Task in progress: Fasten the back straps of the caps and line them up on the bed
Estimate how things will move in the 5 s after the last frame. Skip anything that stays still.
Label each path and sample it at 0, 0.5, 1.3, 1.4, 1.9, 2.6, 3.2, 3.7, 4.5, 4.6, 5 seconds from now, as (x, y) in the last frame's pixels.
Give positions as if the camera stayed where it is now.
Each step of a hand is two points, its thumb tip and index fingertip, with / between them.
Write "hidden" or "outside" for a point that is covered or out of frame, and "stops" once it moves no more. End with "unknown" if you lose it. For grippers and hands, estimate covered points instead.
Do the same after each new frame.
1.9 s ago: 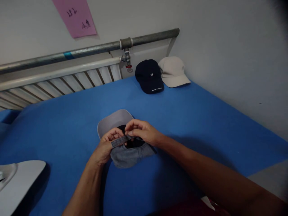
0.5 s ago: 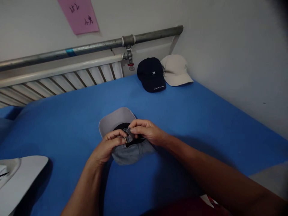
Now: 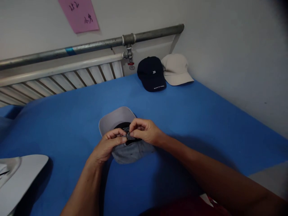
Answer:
left hand: (128, 138)/(126, 137) (130, 139)/(128, 139) (129, 142)/(128, 140) (130, 142)/(128, 139) (129, 139)/(128, 138) (127, 137)/(125, 138) (123, 135)/(121, 135) (123, 138)/(119, 140) (121, 140)/(125, 143) (121, 141)/(124, 142) (122, 136)/(126, 146)
right hand: (130, 134)/(131, 132) (133, 137)/(133, 139) (133, 139)/(131, 141) (133, 139)/(132, 141) (134, 138)/(133, 141) (127, 139)/(129, 137) (125, 140)/(123, 134) (126, 142)/(122, 136) (130, 137)/(124, 135) (129, 140)/(125, 140) (127, 143)/(128, 145)

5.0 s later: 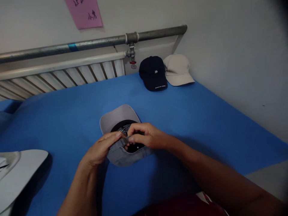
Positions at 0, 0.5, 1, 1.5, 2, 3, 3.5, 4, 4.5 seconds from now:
left hand: (123, 133)/(128, 143) (122, 136)/(127, 138) (124, 138)/(126, 141) (127, 140)/(127, 142) (127, 139)/(126, 142) (124, 138)/(125, 141) (124, 139)/(124, 142) (118, 140)/(114, 146) (121, 149)/(124, 150)
right hand: (128, 140)/(129, 141) (130, 134)/(131, 136) (130, 134)/(131, 136) (127, 140)/(130, 141) (128, 138)/(132, 140) (127, 134)/(130, 138) (129, 132)/(137, 135) (136, 132)/(138, 133) (130, 136)/(136, 138)

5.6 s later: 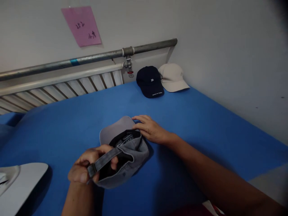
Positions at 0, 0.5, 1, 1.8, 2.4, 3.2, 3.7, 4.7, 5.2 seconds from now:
gray baseball cap with Always lettering: (122, 153) (91, 169) (110, 144) (105, 130) (121, 101) (128, 87) (125, 91) (128, 89) (128, 89)
right hand: (139, 129)/(132, 130) (140, 140)/(135, 144) (136, 132)/(133, 129) (128, 136)/(128, 133) (136, 105)/(137, 103) (137, 90)/(136, 91) (136, 92)/(134, 94) (142, 104)/(143, 102) (138, 97)/(136, 98)

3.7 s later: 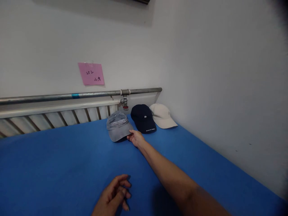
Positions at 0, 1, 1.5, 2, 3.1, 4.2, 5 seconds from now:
left hand: (124, 184)/(129, 177) (126, 185)/(130, 178) (128, 185)/(129, 178) (128, 185)/(130, 179) outside (99, 173)/(93, 159) (98, 205)/(99, 199)
right hand: (130, 127)/(128, 128) (136, 142)/(137, 139) (132, 132)/(130, 133) (133, 127)/(131, 128) (117, 161)/(115, 159) (146, 181)/(142, 180) (128, 168)/(124, 164)

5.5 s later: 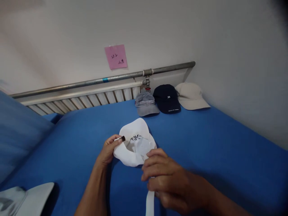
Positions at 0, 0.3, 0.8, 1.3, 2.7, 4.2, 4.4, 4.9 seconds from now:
white CK baseball cap: (135, 143) (137, 146) (136, 147) (137, 146) (137, 147) stops
left hand: (123, 139)/(122, 140) (125, 145)/(124, 141) (127, 144)/(125, 141) (128, 143)/(125, 141) (128, 143)/(127, 141) (130, 143)/(130, 141) (131, 143)/(130, 141) (133, 144)/(132, 142)
right hand: (157, 189)/(148, 197) (155, 155)/(154, 159) (140, 136)/(138, 133) (142, 138)/(142, 136) (139, 145)/(137, 144) (141, 145)/(139, 142) stops

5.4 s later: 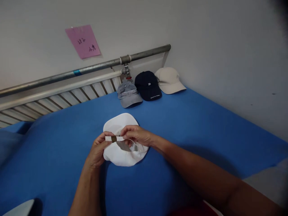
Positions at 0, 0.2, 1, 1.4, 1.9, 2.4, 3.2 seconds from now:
white CK baseball cap: (125, 140) (124, 141) (124, 143) (123, 144) stops
left hand: (115, 141)/(113, 136) (117, 143)/(114, 138) (104, 143)/(108, 147) (112, 151)/(112, 152) (116, 150)/(113, 154) (115, 151)/(111, 155) (116, 151)/(115, 145)
right hand: (123, 137)/(122, 135) (122, 142)/(120, 137) (120, 144)/(119, 141) (120, 145)/(119, 142) (116, 153)/(119, 151) (115, 153)/(120, 153) (114, 148)/(121, 149)

